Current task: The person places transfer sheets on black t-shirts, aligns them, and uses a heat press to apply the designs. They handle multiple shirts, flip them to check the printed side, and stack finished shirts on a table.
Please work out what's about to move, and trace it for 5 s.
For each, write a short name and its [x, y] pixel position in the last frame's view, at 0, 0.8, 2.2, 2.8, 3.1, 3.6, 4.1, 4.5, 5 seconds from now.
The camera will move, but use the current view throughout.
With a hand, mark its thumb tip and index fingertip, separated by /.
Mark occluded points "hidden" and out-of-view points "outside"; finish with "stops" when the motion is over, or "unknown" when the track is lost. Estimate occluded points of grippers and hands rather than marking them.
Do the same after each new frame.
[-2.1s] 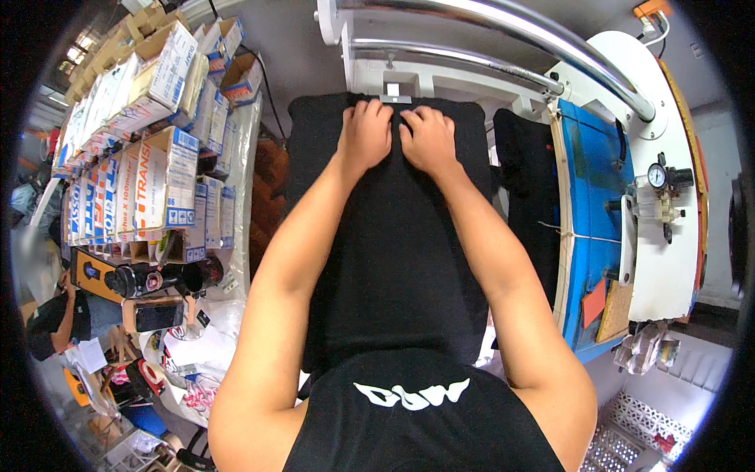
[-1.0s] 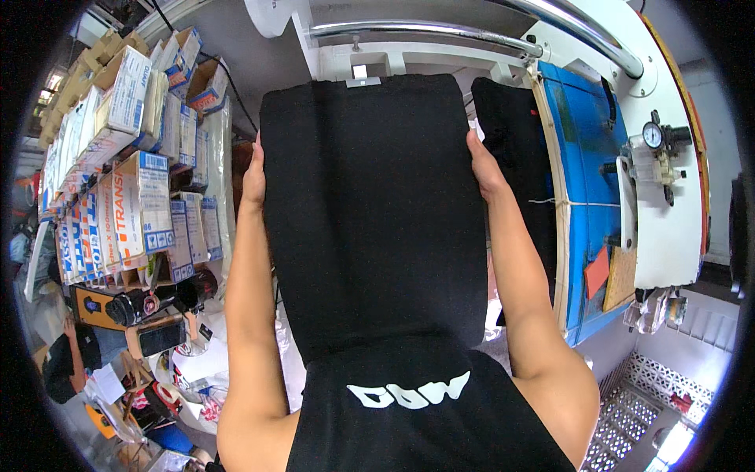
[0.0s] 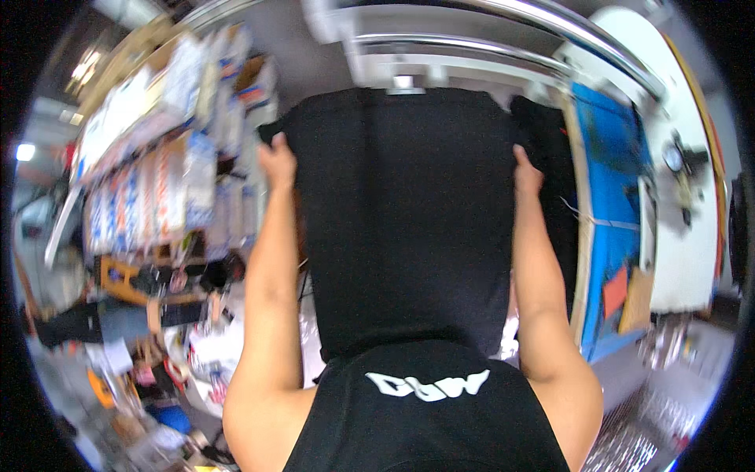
white t-shirt alignment ruler: [212, 349] [212, 349] [212, 349] [208, 346] [205, 347] [149, 381] [421, 183] [416, 150] [417, 135]
left hand: [278, 135]/[269, 145] [305, 221]/[319, 223] [257, 364]/[259, 361] [227, 324]/[231, 344] [220, 331]/[224, 340] [183, 383]/[180, 374] [414, 166]/[419, 153] [401, 111]/[419, 104] [367, 133]/[373, 117]
right hand: [514, 145]/[517, 163] [511, 235]/[499, 237] unknown

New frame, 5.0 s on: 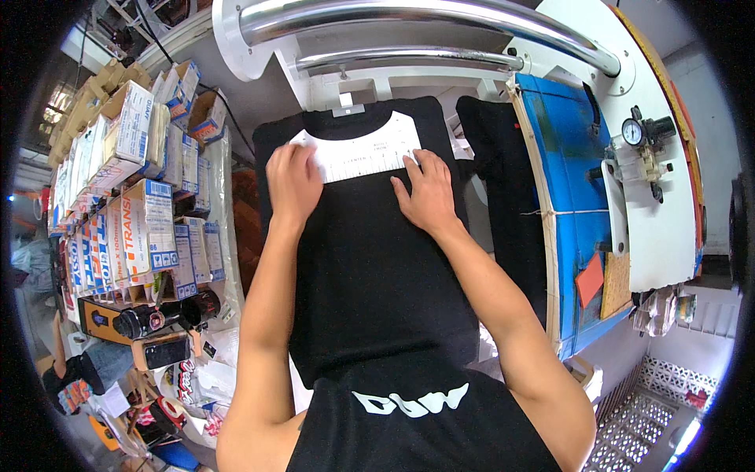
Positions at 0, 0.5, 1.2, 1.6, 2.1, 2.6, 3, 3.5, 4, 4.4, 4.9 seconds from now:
left hand: [313, 158]/[317, 141] [312, 195]/[305, 177] [311, 195]/[302, 175] [304, 179]/[301, 169] [297, 157]/[291, 154] [295, 155]/[289, 152] [295, 157]/[288, 155] stops
right hand: [396, 180]/[406, 158] [400, 180]/[413, 158] [400, 180]/[417, 154] [409, 160]/[418, 151] [411, 142]/[414, 136] stops

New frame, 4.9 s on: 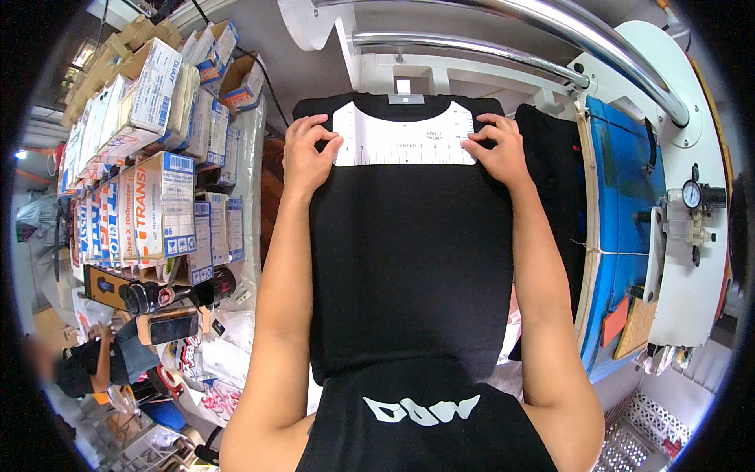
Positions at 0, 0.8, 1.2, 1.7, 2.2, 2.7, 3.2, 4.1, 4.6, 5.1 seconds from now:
left hand: [337, 141]/[329, 140] [338, 141]/[332, 139] [340, 141]/[335, 139] [340, 141]/[335, 138] [341, 140]/[335, 139] [339, 141]/[332, 139] [337, 137]/[331, 136] [325, 176]/[324, 163] [343, 144]/[344, 136] [353, 152]/[353, 146]
right hand: [465, 146]/[472, 140] [465, 146]/[473, 141] [467, 145]/[475, 140] [468, 145]/[475, 140] [469, 145]/[475, 141] [467, 145]/[476, 140] [464, 143]/[472, 138] [473, 177]/[481, 161] [490, 128]/[483, 119] [469, 130]/[477, 123]

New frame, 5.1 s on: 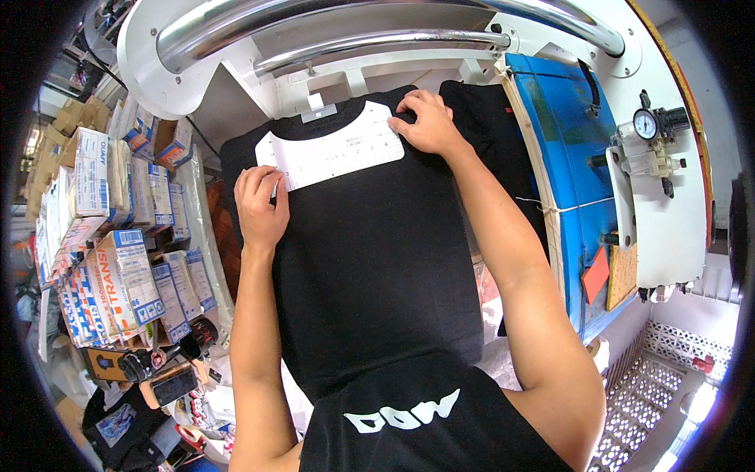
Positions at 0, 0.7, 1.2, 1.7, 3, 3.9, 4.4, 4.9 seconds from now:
left hand: [281, 180]/[279, 175] [282, 182]/[280, 179] [285, 181]/[282, 178] [285, 180]/[283, 178] [262, 163]/[252, 154] [262, 163]/[249, 154] [230, 222]/[256, 215] [187, 218]/[196, 208]
right hand: [393, 124]/[400, 114] [391, 129]/[400, 113] [397, 125]/[406, 110] [397, 126]/[406, 110] [396, 126]/[406, 110] [395, 125]/[404, 110] [452, 149]/[434, 162] [477, 147]/[480, 133]

